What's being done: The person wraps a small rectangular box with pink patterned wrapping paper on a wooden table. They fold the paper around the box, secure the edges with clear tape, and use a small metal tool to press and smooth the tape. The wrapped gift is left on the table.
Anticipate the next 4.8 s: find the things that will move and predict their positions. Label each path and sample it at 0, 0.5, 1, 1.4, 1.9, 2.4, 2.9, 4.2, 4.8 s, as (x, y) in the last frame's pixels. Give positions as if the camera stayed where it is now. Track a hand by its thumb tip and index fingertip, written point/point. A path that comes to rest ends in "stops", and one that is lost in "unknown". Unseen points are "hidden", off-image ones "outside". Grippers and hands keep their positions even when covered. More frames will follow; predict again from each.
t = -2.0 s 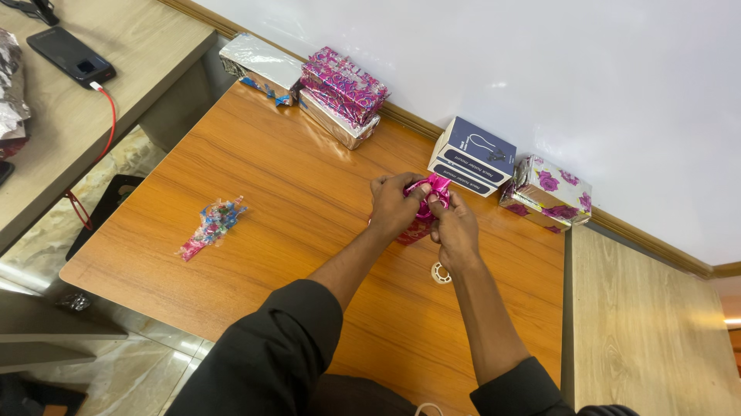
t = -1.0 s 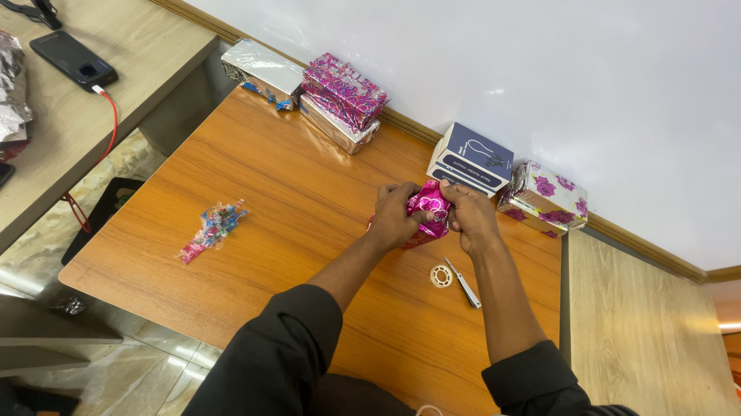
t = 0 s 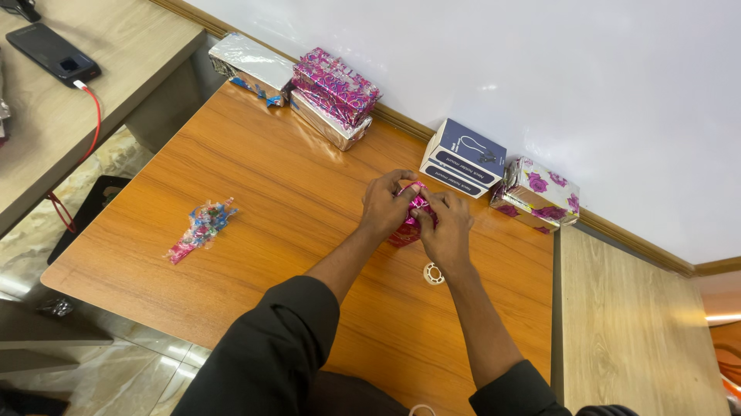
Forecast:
left hand: (415, 189)/(413, 179) (412, 183)/(415, 184) (406, 214)/(412, 199) (408, 205)/(410, 197) (409, 202)/(406, 199) (409, 202)/(406, 199) (407, 201)/(407, 193) (411, 201)/(414, 194) (415, 200)/(415, 194)
right hand: (414, 212)/(420, 192) (413, 219)/(419, 198) (418, 214)/(421, 204) (415, 214)/(419, 203) (414, 218)/(424, 205) (416, 213)/(427, 211) (416, 212)/(427, 208) (426, 217)/(425, 194) (433, 215)/(437, 197)

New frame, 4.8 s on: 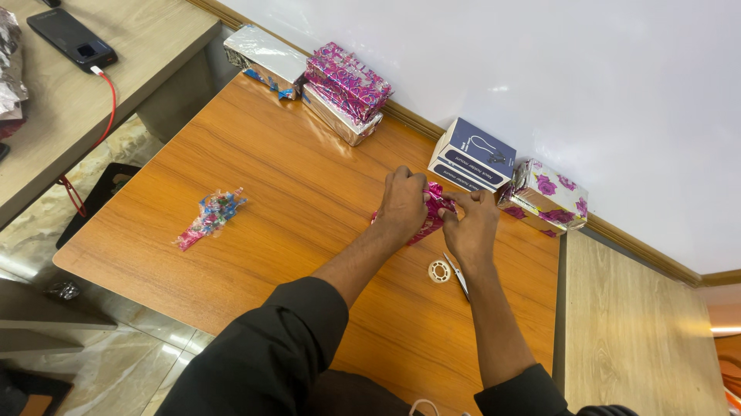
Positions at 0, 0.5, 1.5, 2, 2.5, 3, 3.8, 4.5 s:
left hand: (425, 196)/(424, 189) (426, 203)/(434, 186) (422, 206)/(434, 186) (426, 206)/(433, 187) (431, 199)/(436, 186) (432, 202)/(432, 188) (432, 193)/(434, 189) (431, 213)/(424, 196)
right hand: (443, 211)/(447, 193) (447, 211)/(445, 202) (442, 216)/(449, 201) (443, 205)/(445, 193) (444, 196)/(441, 198) (448, 191)/(445, 195) (446, 199)/(445, 195) (434, 215)/(432, 199)

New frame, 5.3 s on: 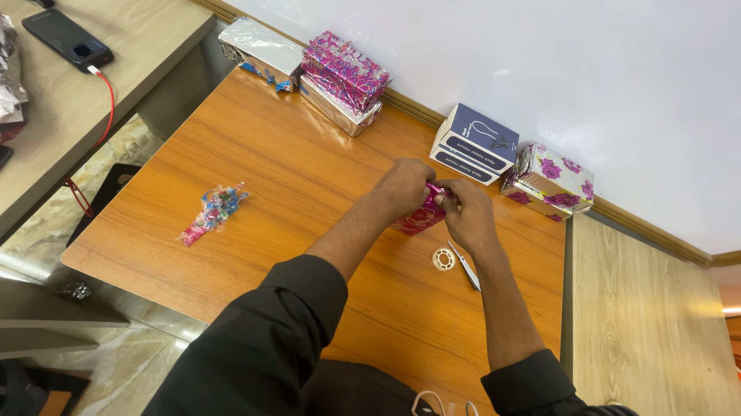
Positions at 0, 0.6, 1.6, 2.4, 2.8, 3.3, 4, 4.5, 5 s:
right hand: (437, 197)/(438, 187) (437, 197)/(436, 192) (436, 192)/(438, 191) (442, 188)/(442, 182) stops

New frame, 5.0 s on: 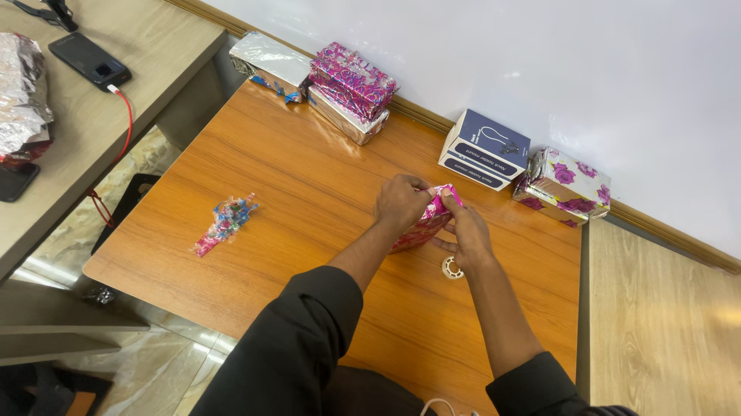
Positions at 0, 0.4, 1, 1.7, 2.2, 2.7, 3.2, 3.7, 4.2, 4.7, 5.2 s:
small box in shiny pink wrapping paper: (426, 217) (421, 215) (416, 216) (421, 210) (422, 211) (423, 206) (423, 200) (427, 201) stops
left hand: (435, 191)/(427, 188) (430, 194)/(418, 195) (419, 202)/(398, 156) (423, 190)/(422, 178) (420, 206)/(422, 180) (424, 210)/(431, 183) (429, 207)/(431, 184) (428, 226)/(432, 186) stops
right hand: (447, 192)/(444, 203) (441, 199)/(441, 198) (425, 203)/(429, 185) (422, 221)/(429, 183) (435, 217)/(435, 182) (443, 215)/(436, 189) (439, 212)/(437, 203) (436, 231)/(455, 204) (454, 283)/(491, 272) (462, 283)/(485, 267) (468, 283)/(489, 267)

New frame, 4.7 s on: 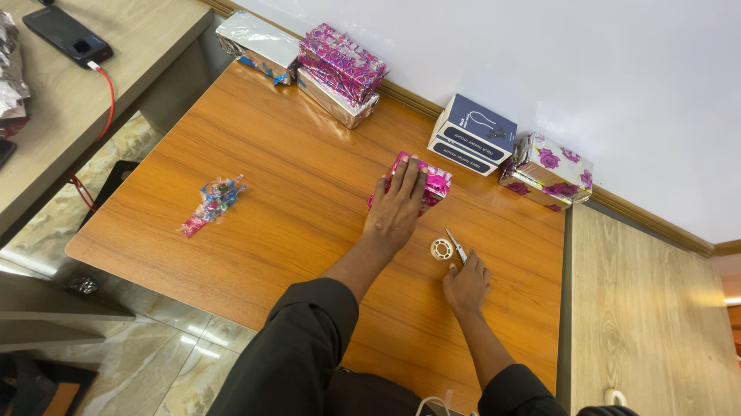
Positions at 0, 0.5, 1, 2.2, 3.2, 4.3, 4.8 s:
small box in shiny pink wrapping paper: (416, 186) (420, 186) (424, 189) (422, 190) (426, 182) stops
clear tape roll with white spoked core: (441, 248) (441, 248) (441, 248) (437, 246) (444, 214) (448, 207) (442, 204)
left hand: (414, 203)/(421, 168) (414, 209)/(427, 170) (416, 211)/(429, 174) (413, 207)/(425, 176) (431, 202)/(433, 181) (433, 200)/(440, 183) (433, 195)/(433, 186)
right hand: (451, 266)/(474, 250) (456, 266)/(477, 251) (459, 266)/(478, 251) (439, 264)/(437, 249) (441, 232)/(439, 217) (434, 221)/(441, 212) (442, 214)/(450, 196)

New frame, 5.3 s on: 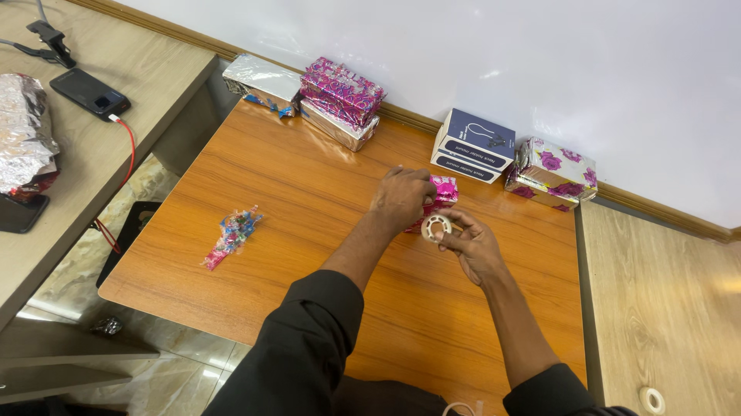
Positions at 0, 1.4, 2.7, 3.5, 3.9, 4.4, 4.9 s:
clear tape roll with white spoked core: (437, 229) (442, 198) (439, 190) (442, 215) (437, 223) (430, 221) (428, 217)
left hand: (428, 200)/(431, 196) (426, 207)/(429, 196) (423, 208)/(432, 199) (432, 206)/(437, 189) (421, 194)/(434, 178) (433, 194)/(433, 179) (431, 207)/(439, 173)
right hand: (438, 236)/(438, 214) (442, 209)/(448, 180) (436, 170)/(433, 165) (444, 200)/(434, 198) (438, 206)/(430, 200) (433, 210)/(429, 201) (427, 212)/(429, 202)

